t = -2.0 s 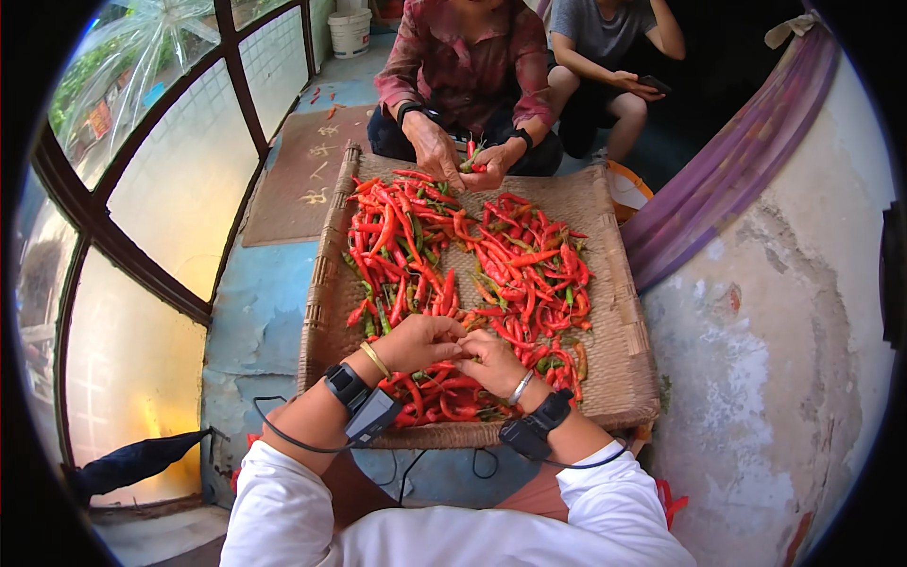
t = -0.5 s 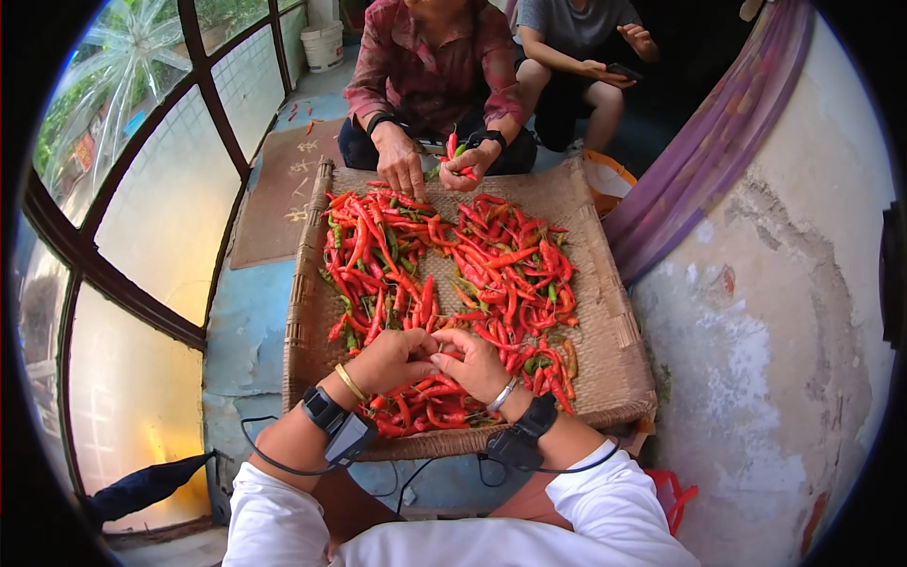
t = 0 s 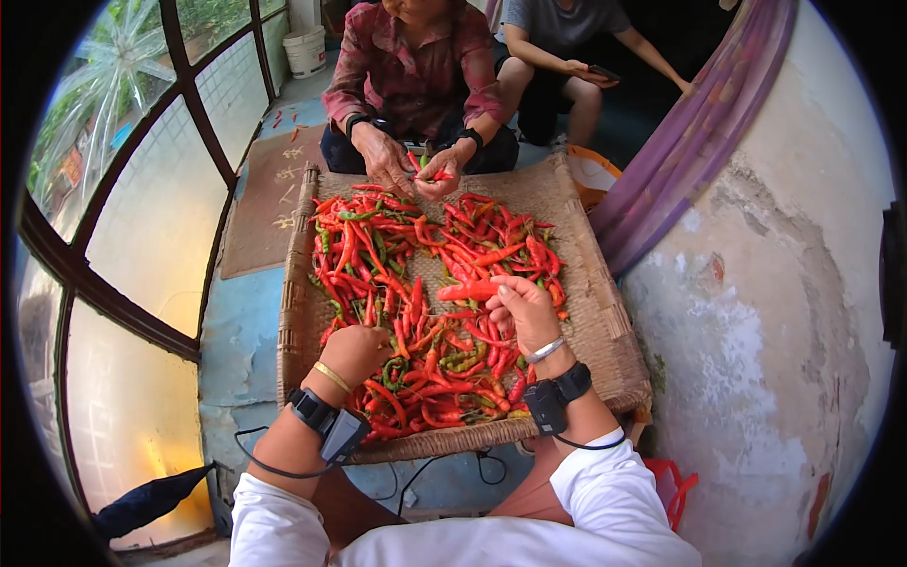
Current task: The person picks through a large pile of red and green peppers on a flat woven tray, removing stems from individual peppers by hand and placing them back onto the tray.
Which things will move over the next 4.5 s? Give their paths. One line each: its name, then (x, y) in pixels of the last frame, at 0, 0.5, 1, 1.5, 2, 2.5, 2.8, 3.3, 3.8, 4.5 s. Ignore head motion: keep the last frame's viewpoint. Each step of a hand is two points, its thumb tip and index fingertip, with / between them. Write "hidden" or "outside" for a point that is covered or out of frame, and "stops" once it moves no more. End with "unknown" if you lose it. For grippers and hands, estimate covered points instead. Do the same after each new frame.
orange-red pepper: hidden hidden hidden (427, 320) (408, 315) (412, 316) (428, 324) (419, 345) (424, 330) (409, 318)
left hand: (392, 357)/(385, 346) (390, 411)/(394, 389) (398, 386)/(394, 373) (413, 341)/(413, 338) (396, 336)/(403, 321) (398, 335)/(405, 327) (412, 343)/(418, 336) (404, 355)/(404, 350) (410, 345)/(411, 340) (403, 339)/(407, 338)
right hand: (503, 289)/(495, 280) (468, 312)/(456, 308) (445, 338)/(436, 332) (433, 355)/(424, 336) (445, 347)/(443, 345) (487, 291)/(479, 283) (428, 359)/(418, 336) (448, 347)/(452, 347) (452, 322)/(445, 309) (444, 360)/(456, 362)

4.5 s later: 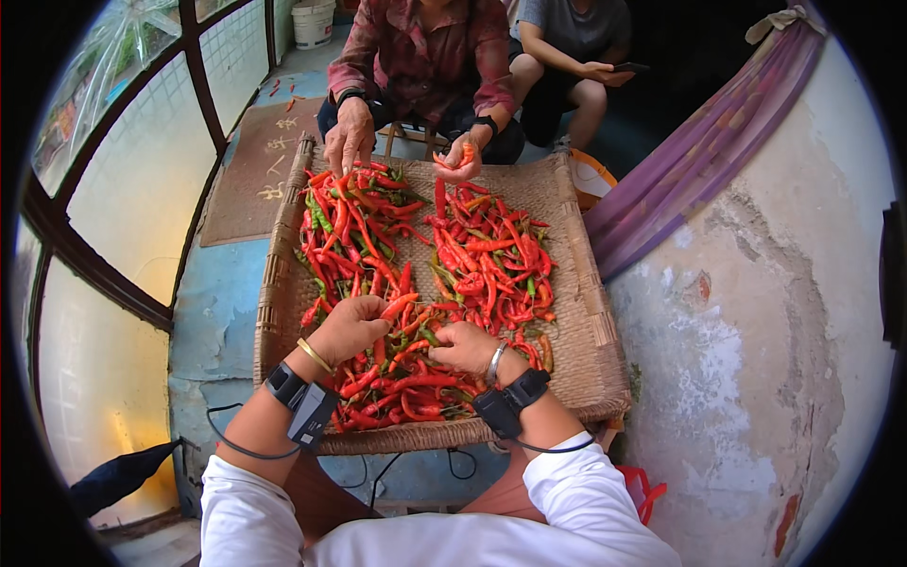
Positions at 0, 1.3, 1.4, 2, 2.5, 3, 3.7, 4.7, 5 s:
orange-red pepper: (398, 305) (407, 299) (402, 304) (430, 254) hidden hidden hidden hidden hidden
small orange-red pepper: hidden hidden hidden (420, 317) (420, 316) (418, 339) hidden hidden hidden
left hand: (390, 326)/(394, 326) (428, 339)/(427, 340) (429, 341)/(429, 343) (404, 314)/(401, 321) (415, 316)/(417, 322) (404, 367)/(391, 356) (409, 353)/(397, 346) (383, 318)/(371, 311) (349, 360)/(338, 344)
right hand: (429, 350)/(440, 354) (428, 326)/(414, 317) (427, 326)/(414, 316) (435, 313)/(433, 296) (419, 341)/(418, 339) (435, 340)/(428, 311) (465, 289)/(479, 260) (459, 301)/(453, 284) (475, 285)/(469, 275)

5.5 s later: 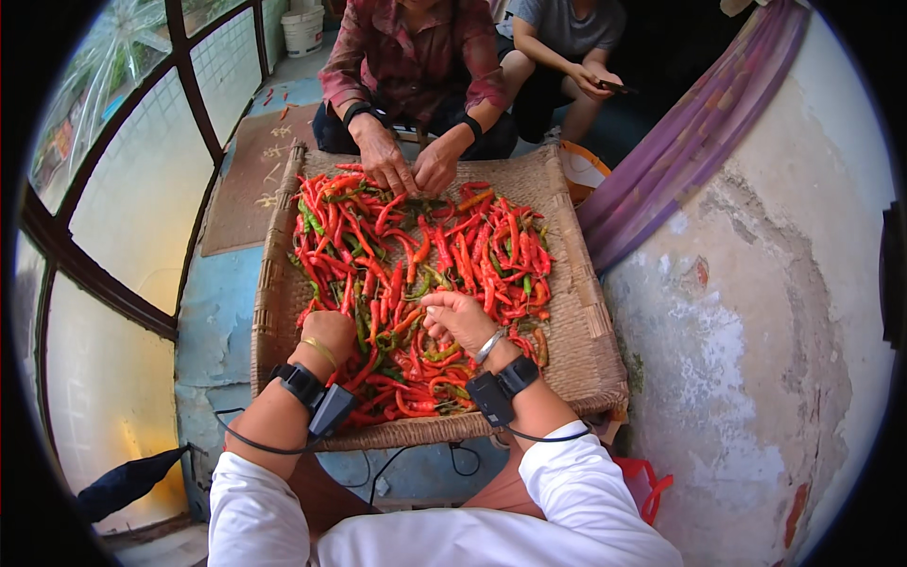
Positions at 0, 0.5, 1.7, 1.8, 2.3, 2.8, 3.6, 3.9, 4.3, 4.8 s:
curved red pepper: hidden (406, 333) (403, 343) (402, 344) (463, 230) hidden hidden hidden hidden hidden
wrinkled orange-red pepper: hidden hidden hidden hidden hidden hidden (408, 320) (406, 310) (413, 315) (440, 269)
left hand: (343, 339)/(338, 339) (395, 347)/(394, 342) (404, 325)/(401, 328) (403, 322)/(399, 325) (387, 307)/(384, 311) (407, 306)/(405, 310) (377, 328)/(384, 322) (381, 313)/(384, 307) (402, 311)/(402, 312) (392, 305)/(389, 314)
right hand: (430, 308)/(422, 302) (407, 346)/(396, 328) (399, 362)/(401, 347) (401, 359)/(407, 351) (484, 269)/(483, 261) (407, 341)/(406, 340) (437, 300)/(429, 297) (424, 315)/(418, 306) (414, 331)/(414, 314) (468, 273)/(455, 271)

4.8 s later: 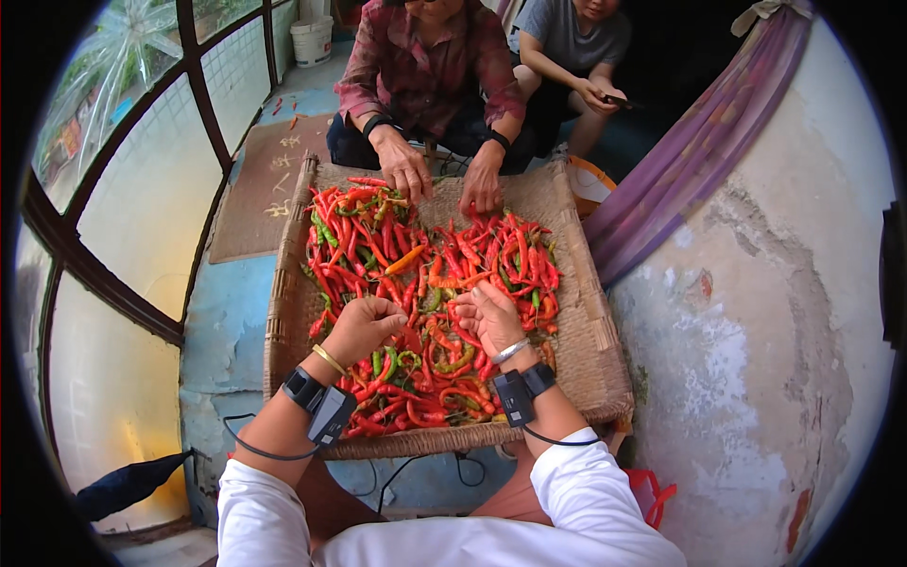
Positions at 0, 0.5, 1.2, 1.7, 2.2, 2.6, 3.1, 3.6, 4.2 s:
slender red pepper: hidden (430, 314) (449, 304) hidden hidden hidden hidden hidden hidden
green pepper: hidden hidden hidden (402, 342) (436, 295) (436, 282) stops
left hand: (404, 317)/(400, 326) (388, 331)/(371, 331) (393, 347)/(375, 344) (408, 313)/(404, 324) (386, 297)/(386, 300) (387, 334)/(400, 325) (400, 330)/(399, 319) (424, 328)/(422, 320) (405, 361)/(407, 349)
right hand: (479, 287)/(465, 285) (441, 324)/(437, 330) (459, 305)/(451, 295) (428, 329)/(422, 326) (469, 285)/(461, 283) (445, 310)/(437, 306) (438, 318)/(432, 311) (426, 334)/(429, 325) (443, 311)/(438, 308)

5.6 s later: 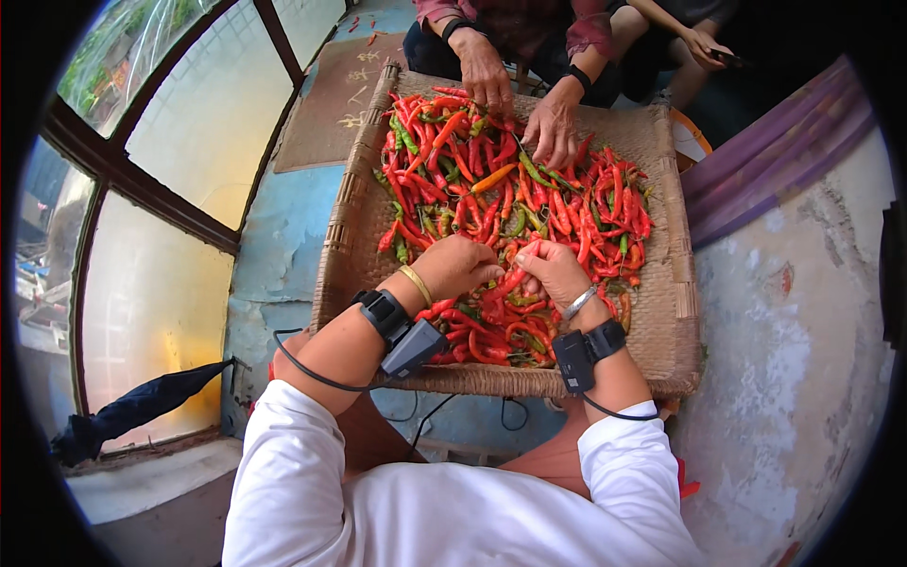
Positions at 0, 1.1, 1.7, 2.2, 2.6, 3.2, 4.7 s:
left hand: (496, 276)/(486, 268) (450, 241)/(468, 222) (454, 245)/(464, 230) (452, 242)/(453, 239) (462, 238)/(460, 233) (509, 252)/(507, 254) (502, 200)/(502, 208)
right hand: (519, 253)/(520, 260) (551, 226)/(543, 213) (533, 236)/(522, 231) (533, 239)/(524, 233) (531, 240)/(523, 234) (503, 259)/(503, 247) (548, 234)/(536, 231)

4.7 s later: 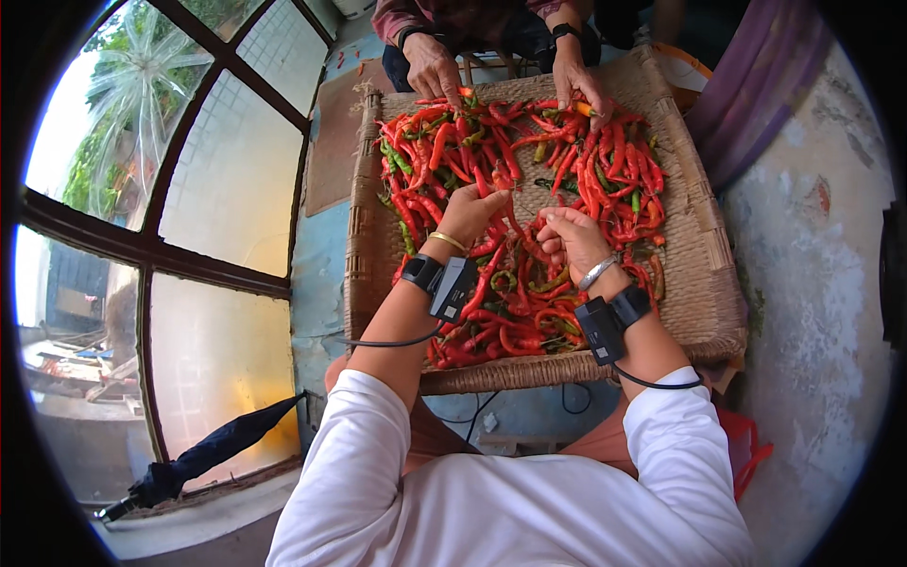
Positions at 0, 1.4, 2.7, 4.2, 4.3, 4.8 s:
long orange-red pepper: hidden hidden hidden (498, 209) (495, 214) (501, 233)
left hand: (502, 192)/(506, 199) (445, 212)/(445, 174) (514, 208)/(517, 169) (506, 235)/(499, 229) (518, 245)/(512, 238) (468, 212)/(473, 188)
right hand: (553, 214)/(543, 213) (560, 209)/(552, 209) (514, 245)/(508, 233) (526, 246)/(521, 218) (523, 250)/(514, 218) (526, 244)/(525, 261)

